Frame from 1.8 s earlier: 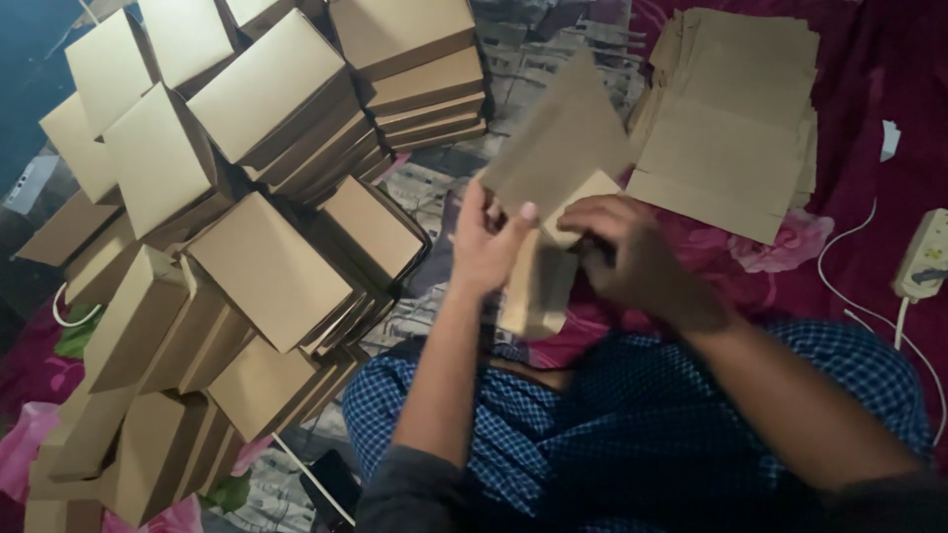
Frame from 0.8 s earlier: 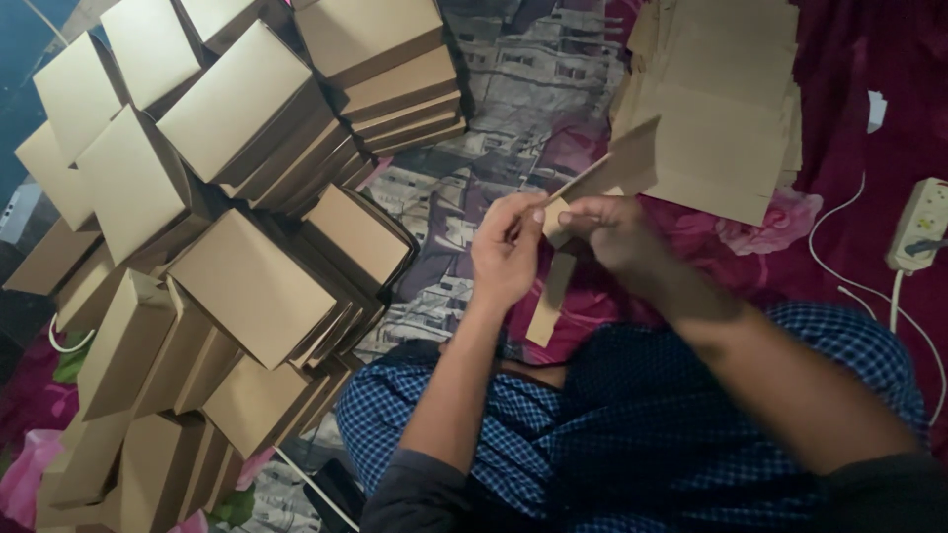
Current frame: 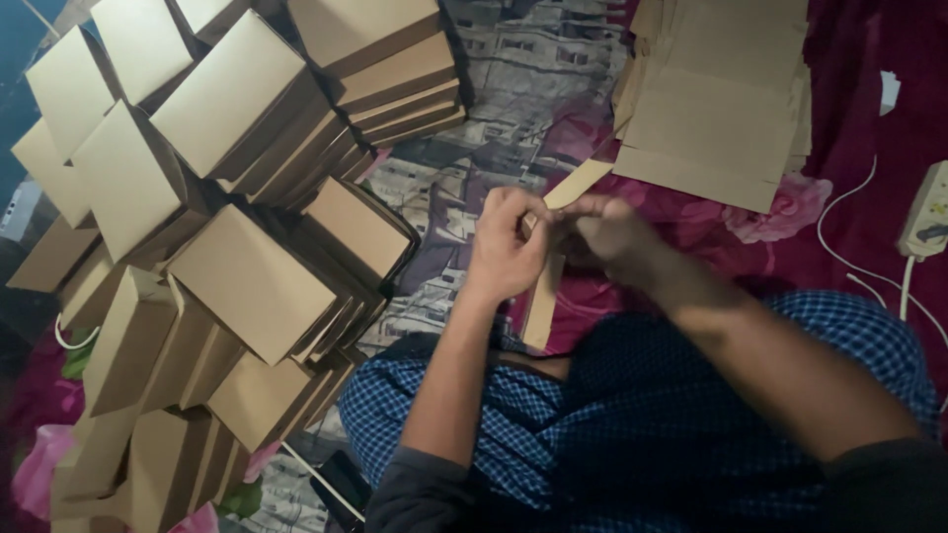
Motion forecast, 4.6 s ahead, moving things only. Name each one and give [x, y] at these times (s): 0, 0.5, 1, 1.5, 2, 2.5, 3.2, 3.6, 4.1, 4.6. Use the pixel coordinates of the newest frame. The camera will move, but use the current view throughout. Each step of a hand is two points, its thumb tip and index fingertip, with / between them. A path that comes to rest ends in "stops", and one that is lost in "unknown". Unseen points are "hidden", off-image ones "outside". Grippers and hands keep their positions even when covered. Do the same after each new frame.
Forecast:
brown cardboard box blank: [557, 230] [552, 233] [565, 218] [567, 214] [568, 218] [571, 202] [605, 203] [599, 206] [554, 219] [550, 248]
left hand: [543, 218]/[545, 212] [550, 224]/[547, 215] [552, 222]/[552, 218] [554, 218]/[553, 212] [558, 221]/[559, 213] [554, 224]/[557, 210] [545, 214]/[556, 201] [552, 214]/[548, 195] [485, 217]/[490, 193] [510, 205]/[505, 198]
right hand: [575, 236]/[546, 220] [567, 221]/[545, 216] [559, 220]/[550, 212] [563, 222]/[556, 216] [558, 216]/[555, 220] [560, 218]/[553, 205] [555, 204]/[572, 187] [549, 209]/[570, 219] [580, 190]/[621, 127] [591, 169]/[591, 170]

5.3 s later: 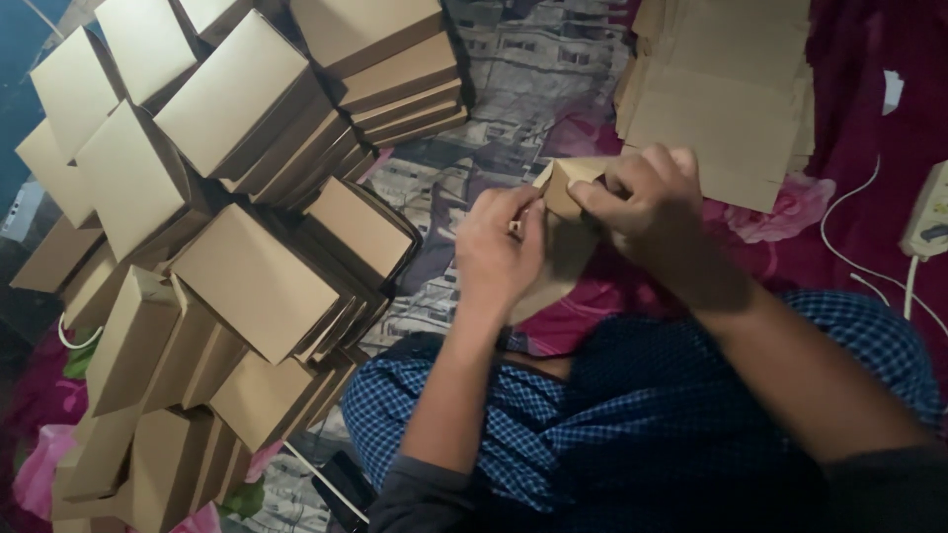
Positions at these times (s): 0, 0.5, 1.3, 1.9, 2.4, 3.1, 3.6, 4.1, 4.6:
brown cardboard box blank: [563, 222] [562, 200] [559, 187] [556, 186] [559, 186] [561, 182] [551, 203] [521, 210] [536, 226]
left hand: [538, 204]/[541, 191] [548, 202]/[545, 187] [551, 210]/[545, 204] [547, 215]/[543, 210] [545, 218]/[541, 211] [549, 213]/[535, 198] [496, 195]/[494, 188] [432, 187]/[431, 185] [454, 198]/[445, 192]
right hand: [588, 181]/[586, 188] [578, 197]/[568, 174] [554, 206]/[574, 164] [553, 213]/[566, 170] [544, 228]/[561, 175] [533, 238]/[541, 187] [581, 207]/[572, 185] [579, 221]/[602, 113] [558, 232]/[563, 155]

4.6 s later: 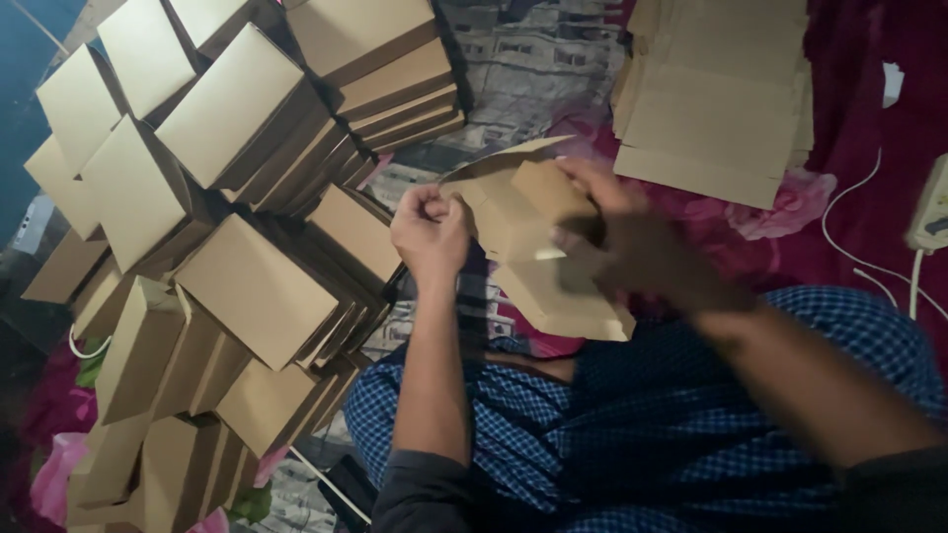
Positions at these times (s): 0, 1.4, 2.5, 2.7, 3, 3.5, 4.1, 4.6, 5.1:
brown cardboard box blank: [533, 230] [540, 246] [537, 226] [538, 216] [538, 211] [517, 183] [515, 195] [508, 190] [511, 201]
left hand: [451, 204]/[442, 198] [491, 189]/[480, 186] [513, 219]/[518, 197] [528, 217]/[500, 180] [523, 204]/[508, 179] [544, 199]/[521, 190] [558, 211]/[539, 195] [554, 211]/[541, 198] [536, 217]/[516, 182]
right hand: [553, 236]/[557, 159] [546, 238]/[531, 202] [575, 213]/[556, 189] [575, 198]/[562, 179] [570, 193]/[571, 183] [572, 207]/[572, 204] [582, 205]/[584, 205] [580, 208]/[581, 211] [566, 210]/[561, 198]

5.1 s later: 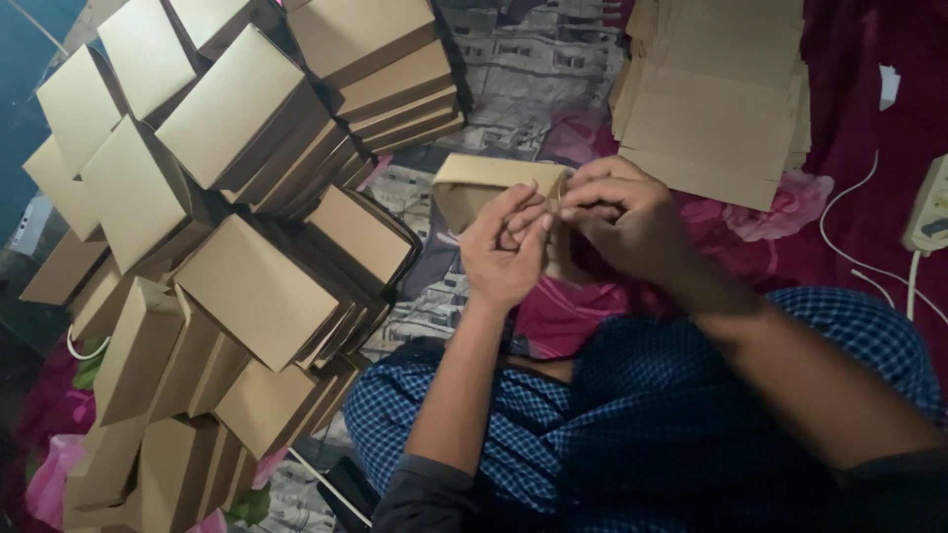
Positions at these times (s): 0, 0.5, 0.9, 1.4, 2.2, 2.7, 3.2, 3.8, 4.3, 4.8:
brown cardboard box blank: [511, 200] [530, 207] [516, 205] [547, 142] [534, 184] [534, 219] stops
left hand: [536, 216]/[517, 181] [543, 219]/[521, 172] [562, 210]/[566, 177] [589, 272]/[554, 215] [563, 225]/[565, 198] [544, 222]/[553, 210] [546, 223]/[549, 204] [551, 218]/[541, 204] stops
right hand: [566, 208]/[561, 196] [567, 208]/[577, 170] [549, 215]/[568, 177] [654, 141]/[661, 109] [578, 182]/[606, 122] [562, 220]/[563, 204] [560, 217]/[563, 207] [559, 209]/[566, 206] stops

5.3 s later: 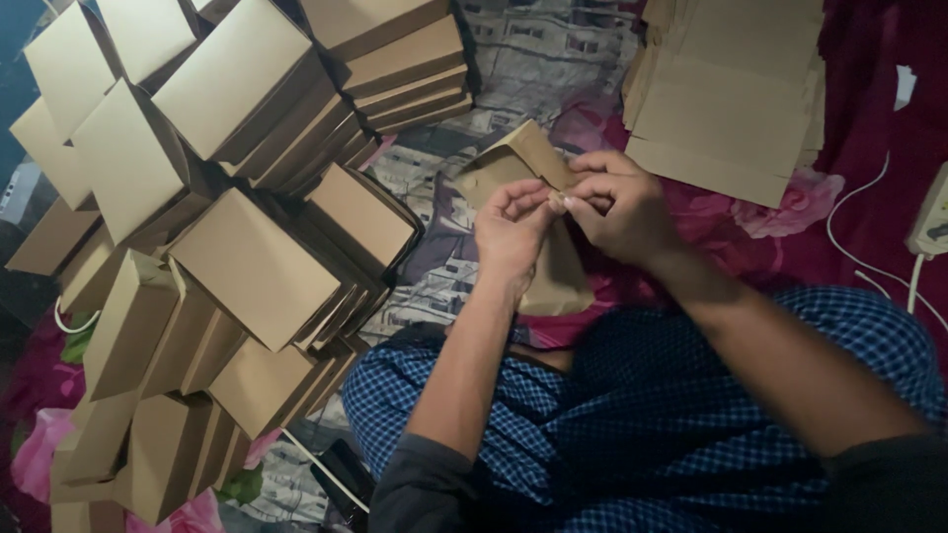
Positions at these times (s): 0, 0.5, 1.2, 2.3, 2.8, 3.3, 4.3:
brown cardboard box blank: [536, 207] [545, 212] [535, 215] [545, 212] [543, 200] [541, 195] [535, 162]
left hand: [559, 203]/[540, 183] [564, 201]/[549, 188] [543, 203]/[529, 194] [540, 212]/[543, 205] [547, 200]/[524, 195] [555, 201]/[542, 191] [450, 168]/[413, 135]
right hand: [568, 198]/[568, 193] [568, 193]/[570, 190] [567, 202]/[564, 192] [554, 215]/[554, 200] [561, 203]/[564, 175] [562, 200]/[569, 165] [615, 168]/[614, 126]

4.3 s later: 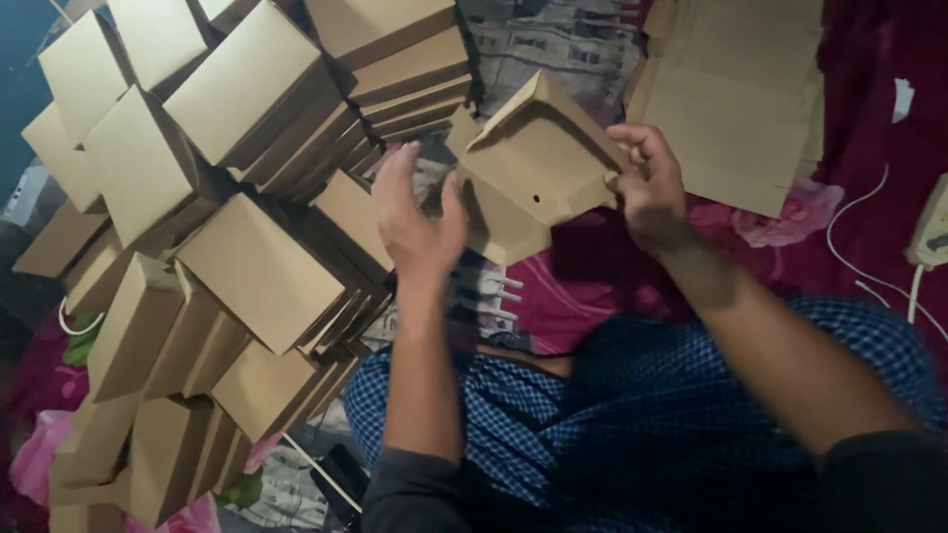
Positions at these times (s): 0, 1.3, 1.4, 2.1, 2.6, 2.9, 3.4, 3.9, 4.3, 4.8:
brown cardboard box blank: [536, 170] [571, 177] [572, 183] [578, 188] [580, 191] [581, 191] [582, 188] [582, 189] [578, 192] [583, 185]
left hand: [452, 176]/[416, 144] [536, 218]/[512, 165] [533, 222]/[521, 170] [530, 222]/[536, 176] [536, 218]/[533, 212] [535, 215]/[532, 210] [537, 213]/[530, 209] [538, 218]/[533, 215] [547, 227]/[536, 204] [552, 214]/[536, 190]
right hand: [615, 177]/[614, 136] [641, 151]/[650, 123] [645, 147]/[650, 122] [571, 207]/[581, 184] [574, 216]/[583, 201] [570, 213]/[577, 198] [572, 214]/[579, 195] [573, 214]/[576, 201] [563, 199]/[584, 173] [572, 194]/[589, 169]

